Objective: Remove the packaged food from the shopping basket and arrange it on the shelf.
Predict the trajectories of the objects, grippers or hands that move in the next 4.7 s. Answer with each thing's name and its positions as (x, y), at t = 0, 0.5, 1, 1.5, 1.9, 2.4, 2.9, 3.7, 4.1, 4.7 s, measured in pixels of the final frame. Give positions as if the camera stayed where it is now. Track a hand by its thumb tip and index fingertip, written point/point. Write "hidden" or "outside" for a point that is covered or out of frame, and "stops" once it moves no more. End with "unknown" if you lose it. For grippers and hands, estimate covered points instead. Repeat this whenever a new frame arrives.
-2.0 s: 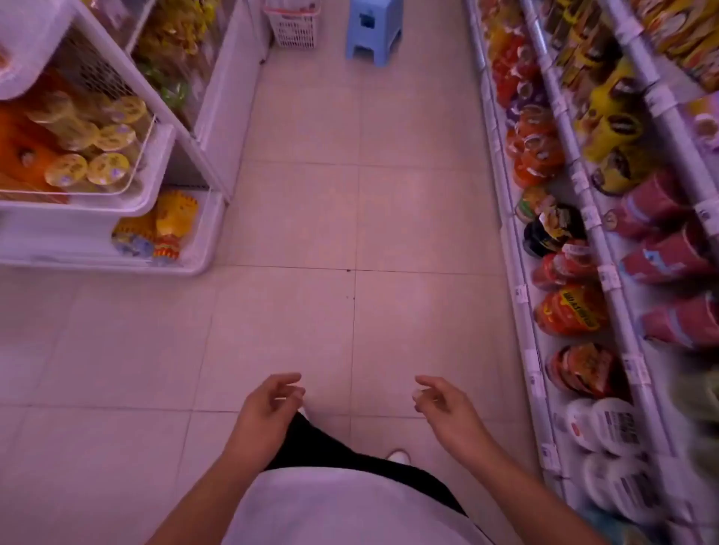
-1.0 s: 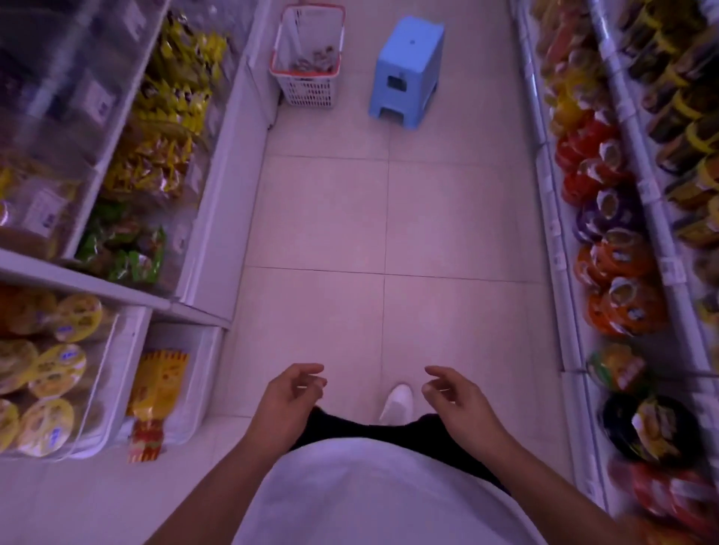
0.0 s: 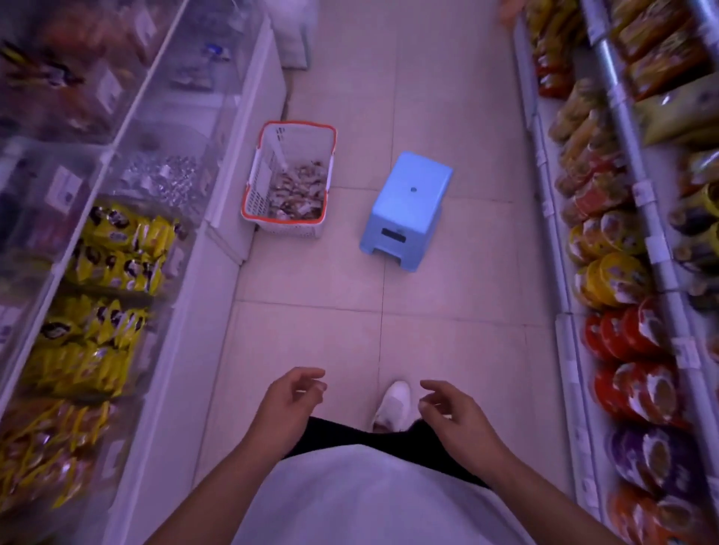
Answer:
bunch of clear-wrapped snack packets: hidden hidden hidden hidden hidden hidden (299, 212) (261, 153) (257, 133) (188, 119)
left hand: (322, 386)/(327, 377) (346, 207)/(352, 198) (361, 117)/(362, 108) (305, 106)/(305, 100) (261, 123)/(261, 126) (298, 202)/(287, 200) (300, 206)/(286, 205) (265, 141)/(258, 136) (270, 112)/(265, 108) (203, 113)/(186, 107)
right hand: (422, 407)/(418, 385) (418, 216)/(415, 209) (424, 120)/(418, 118) (347, 74)/(342, 77) (307, 102)/(303, 107) (295, 197)/(288, 189) (301, 193)/(294, 193) (266, 129)/(249, 125) (271, 113)/(256, 92) (212, 113)/(187, 93)

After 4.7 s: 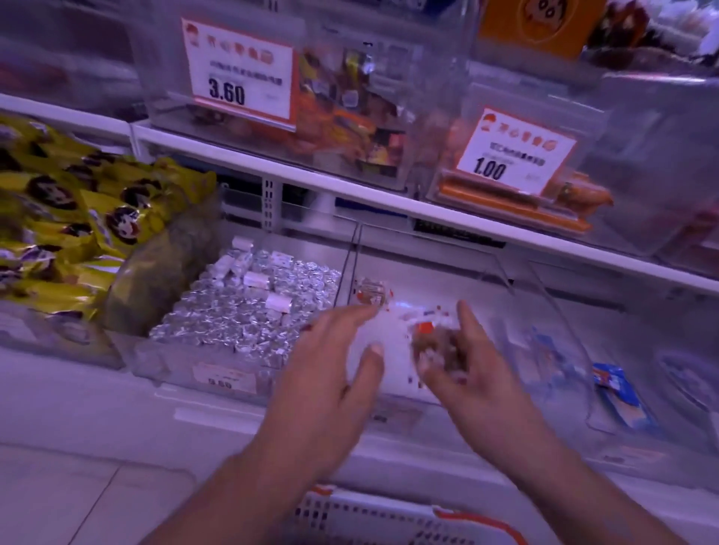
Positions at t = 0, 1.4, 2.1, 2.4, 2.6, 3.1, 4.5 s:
bunch of clear-wrapped snack packets: (438, 346) (378, 309) (371, 302) stops
bunch of clear-wrapped snack packets: hidden hidden hidden hidden outside outside (374, 352)
left hand: (377, 350)/(385, 304) (341, 352)/(339, 298) outside outside outside outside (342, 343)/(338, 302)
right hand: (447, 389)/(471, 327) (385, 314)/(401, 280) outside outside outside outside (379, 369)/(373, 363)

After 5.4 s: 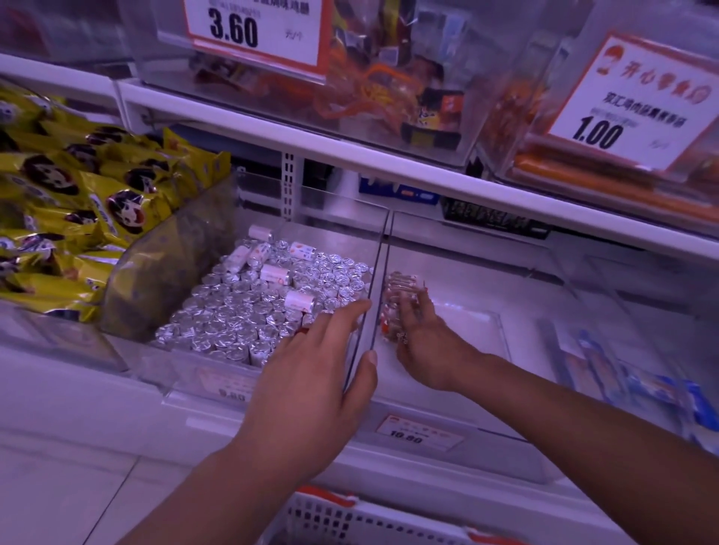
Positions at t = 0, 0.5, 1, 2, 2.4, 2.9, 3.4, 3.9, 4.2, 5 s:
bunch of clear-wrapped snack packets: hidden hidden hidden outside outside outside outside outside outside (479, 543)
left hand: (374, 354)/(370, 299) (372, 354)/(370, 298) (375, 374)/(375, 316) outside outside outside outside outside/(459, 470) (494, 528)/(502, 503) (446, 522)/(459, 481)
right hand: (403, 340)/(406, 291) (397, 331)/(399, 287) (428, 328)/(441, 280) outside outside outside outside outside/(458, 537) outside (502, 541)/(487, 499)

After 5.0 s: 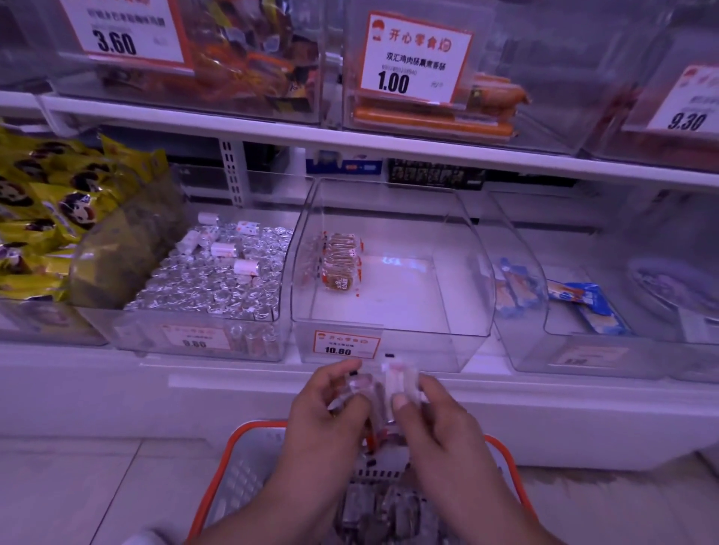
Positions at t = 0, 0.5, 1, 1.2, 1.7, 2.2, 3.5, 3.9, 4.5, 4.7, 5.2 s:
bunch of clear-wrapped snack packets: (380, 399) (376, 403) (380, 393) (377, 300) (330, 287) (330, 282) (336, 298) stops
bunch of clear-wrapped snack packets: hidden hidden hidden hidden hidden hidden hidden hidden (365, 508) (373, 514) (370, 495)
left hand: (362, 396)/(367, 364) (361, 380)/(369, 363) (373, 361)/(381, 331) (279, 264)/(287, 244) (282, 299)/(277, 257) (290, 301)/(281, 260) (329, 399)/(352, 364) outside/(305, 542) (351, 517)/(350, 490) (350, 526)/(350, 514) (341, 492)/(349, 481)
right hand: (398, 396)/(390, 373) (387, 406)/(383, 384) (380, 413)/(359, 385) (361, 320)/(376, 290) (331, 296)/(334, 275) (335, 301)/(334, 262) (392, 428)/(377, 418) outside (364, 520)/(383, 496) (390, 529)/(392, 507) (399, 502)/(391, 470)

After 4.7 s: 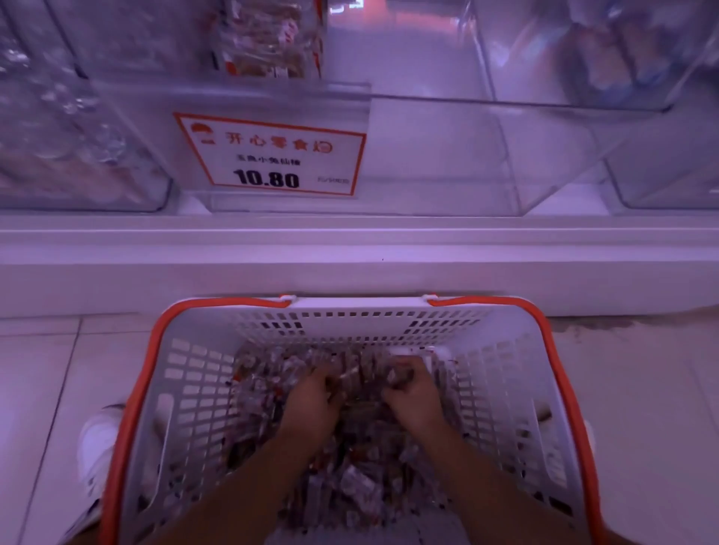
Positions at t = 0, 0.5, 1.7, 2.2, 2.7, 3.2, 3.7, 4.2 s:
bunch of clear-wrapped snack packets: (365, 379) (358, 364) (383, 347) (374, 326) (361, 325) (352, 323) (350, 309) (381, 296)
left hand: (339, 392)/(338, 380) (315, 390)/(327, 374) (347, 333)/(351, 282) (357, 345)/(341, 305) (416, 423)/(390, 294) (434, 429)/(401, 306) (452, 406)/(368, 229) unknown
right hand: (385, 392)/(386, 371) (400, 399)/(387, 359) (444, 440)/(438, 285) (420, 373)/(435, 299) (449, 298)/(400, 290) (391, 376)/(422, 282) (399, 360)/(329, 313) unknown

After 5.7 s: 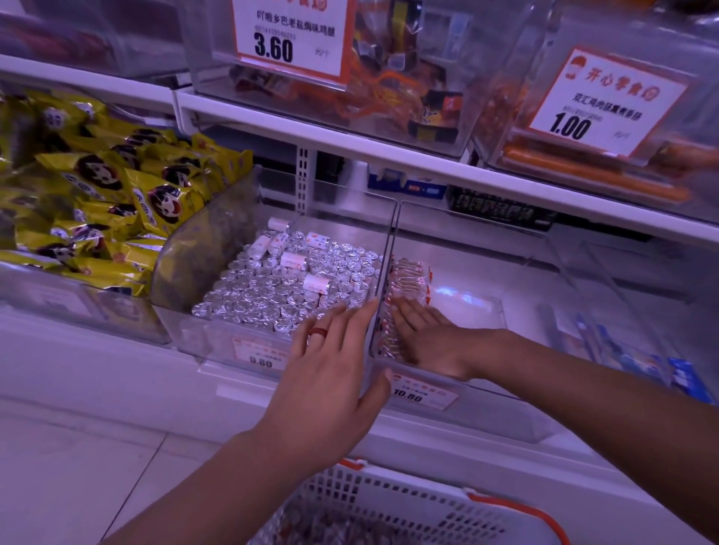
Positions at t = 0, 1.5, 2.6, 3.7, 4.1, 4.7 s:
bunch of clear-wrapped snack packets: (394, 334) (415, 352) stops
bunch of clear-wrapped snack packets: hidden outside (421, 533) (458, 473) (454, 489) (434, 471)
left hand: (389, 369)/(375, 299) outside (397, 495)/(401, 500) (446, 455)/(432, 427) (435, 462)/(432, 438) (435, 448)/(431, 435)
right hand: (392, 362)/(392, 305) outside outside/(411, 526) (457, 489)/(452, 448) (459, 491)/(444, 478) (470, 451)/(447, 471)

